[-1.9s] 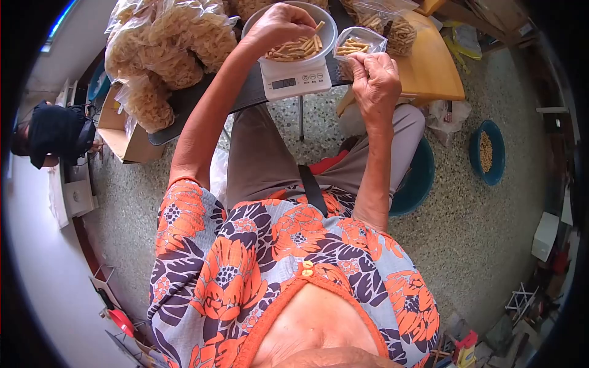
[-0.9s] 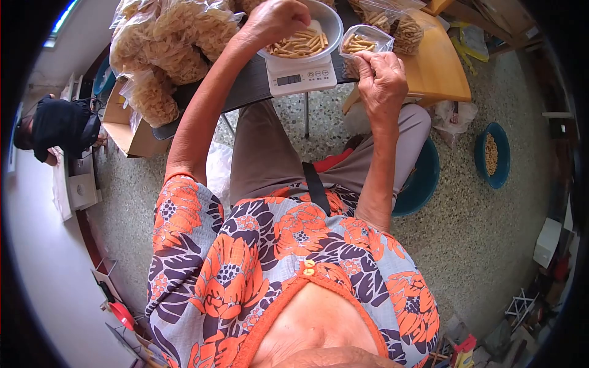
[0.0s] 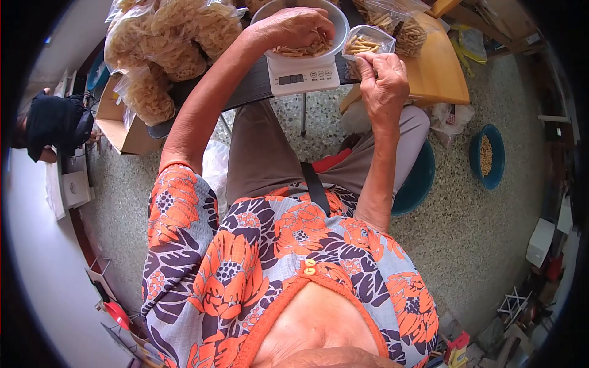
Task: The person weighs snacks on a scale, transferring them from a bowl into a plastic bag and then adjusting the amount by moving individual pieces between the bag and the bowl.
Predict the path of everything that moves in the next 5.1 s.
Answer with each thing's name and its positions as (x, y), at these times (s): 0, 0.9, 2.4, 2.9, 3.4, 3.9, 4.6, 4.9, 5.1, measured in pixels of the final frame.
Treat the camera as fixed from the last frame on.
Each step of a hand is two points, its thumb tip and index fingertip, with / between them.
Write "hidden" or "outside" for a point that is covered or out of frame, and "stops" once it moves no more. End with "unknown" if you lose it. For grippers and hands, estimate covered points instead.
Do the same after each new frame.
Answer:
left hand: (316, 36)/(330, 36) (362, 28)/(362, 24) (361, 30)/(360, 24) (302, 18)/(299, 18) (305, 23)/(300, 23) (315, 23)/(309, 21) (311, 13)/(309, 11) (295, 26)/(285, 28) (297, 23)/(284, 22)

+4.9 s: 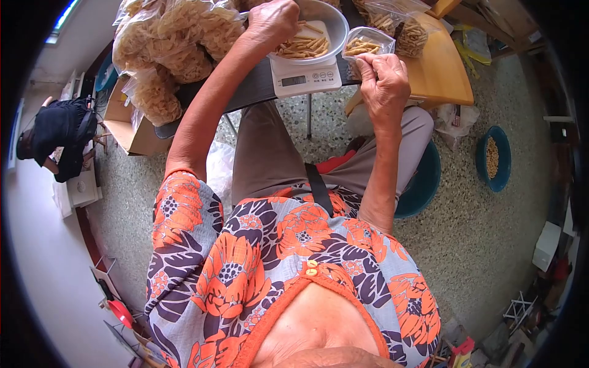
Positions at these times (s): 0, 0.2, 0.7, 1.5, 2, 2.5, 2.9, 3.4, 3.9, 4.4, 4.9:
left hand: (296, 29)/(287, 30) (299, 25)/(286, 25) (310, 6)/(312, 14) (293, 26)/(283, 24) (297, 31)/(297, 26) (299, 25)/(296, 24) (300, 25)/(297, 25) (329, 18)/(328, 23) (333, 20)/(331, 16) (301, 39)/(303, 34) (345, 28)/(344, 33)

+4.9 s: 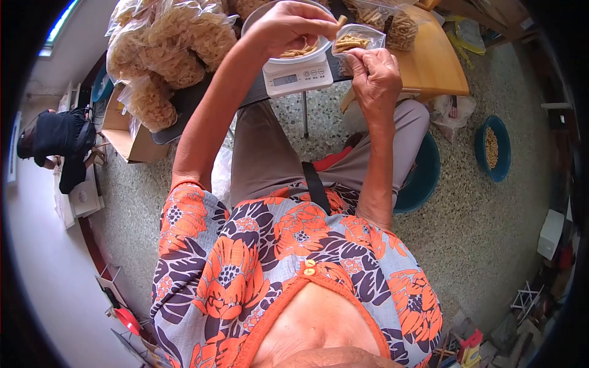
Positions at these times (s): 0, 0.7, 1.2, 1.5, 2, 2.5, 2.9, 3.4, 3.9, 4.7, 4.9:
left hand: (331, 24)/(331, 30) (295, 42)/(297, 37) (295, 39)/(297, 34) (292, 30)/(286, 33) (328, 27)/(324, 27) (295, 54)/(298, 49) (297, 39)/(295, 35) (346, 22)/(345, 26) (282, 53)/(284, 48) (286, 54)/(285, 48) (288, 49)/(286, 45)

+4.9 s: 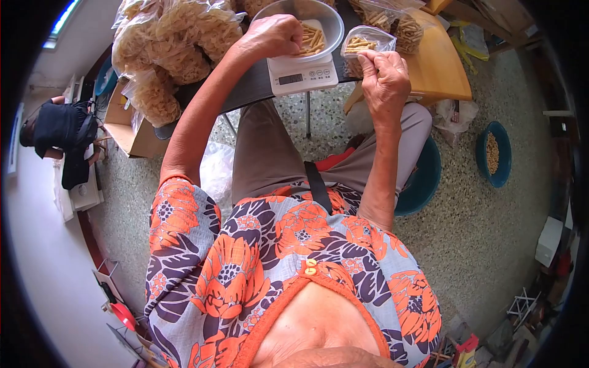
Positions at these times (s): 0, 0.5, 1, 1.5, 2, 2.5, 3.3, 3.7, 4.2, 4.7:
tan snack stick: hidden hidden hidden hidden hidden hidden (317, 33) (347, 15) hidden hidden
left hand: (294, 49)/(293, 44) (353, 26)/(350, 27) (298, 51)/(297, 44) (300, 50)/(300, 44) (339, 12)/(340, 20) (321, 32)/(317, 28) (316, 31)/(312, 31) (339, 11)/(341, 14) (305, 27)/(304, 22) (292, 50)/(293, 45)

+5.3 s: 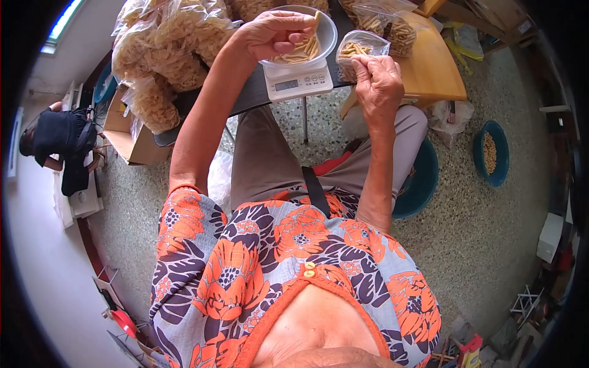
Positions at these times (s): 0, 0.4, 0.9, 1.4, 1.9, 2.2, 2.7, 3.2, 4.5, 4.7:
tan snack stick: hidden hidden hidden (312, 32) (356, 43) hidden hidden hidden hidden hidden
left hand: (311, 24)/(316, 27) (343, 26)/(340, 28) (309, 44)/(303, 37) (304, 32)/(304, 34) (353, 33)/(350, 35) (305, 29)/(300, 27) (296, 48)/(294, 42) (293, 41)/(293, 36) (294, 54)/(294, 50) (293, 51)/(295, 49)

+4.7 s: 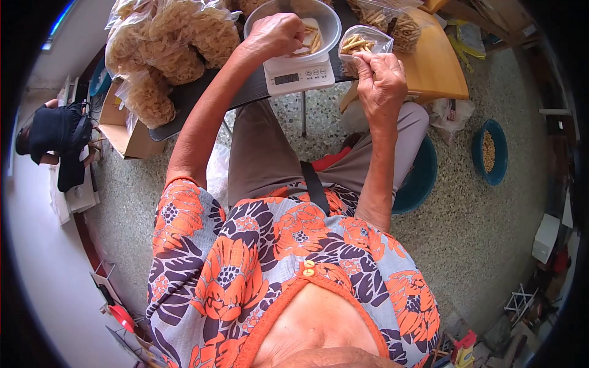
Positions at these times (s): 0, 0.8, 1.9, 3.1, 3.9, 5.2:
left hand: (294, 44)/(296, 41) (317, 21)/(310, 20) (300, 36)/(292, 39) (307, 45)/(302, 36) (312, 33)/(311, 33) (306, 43)/(303, 36)

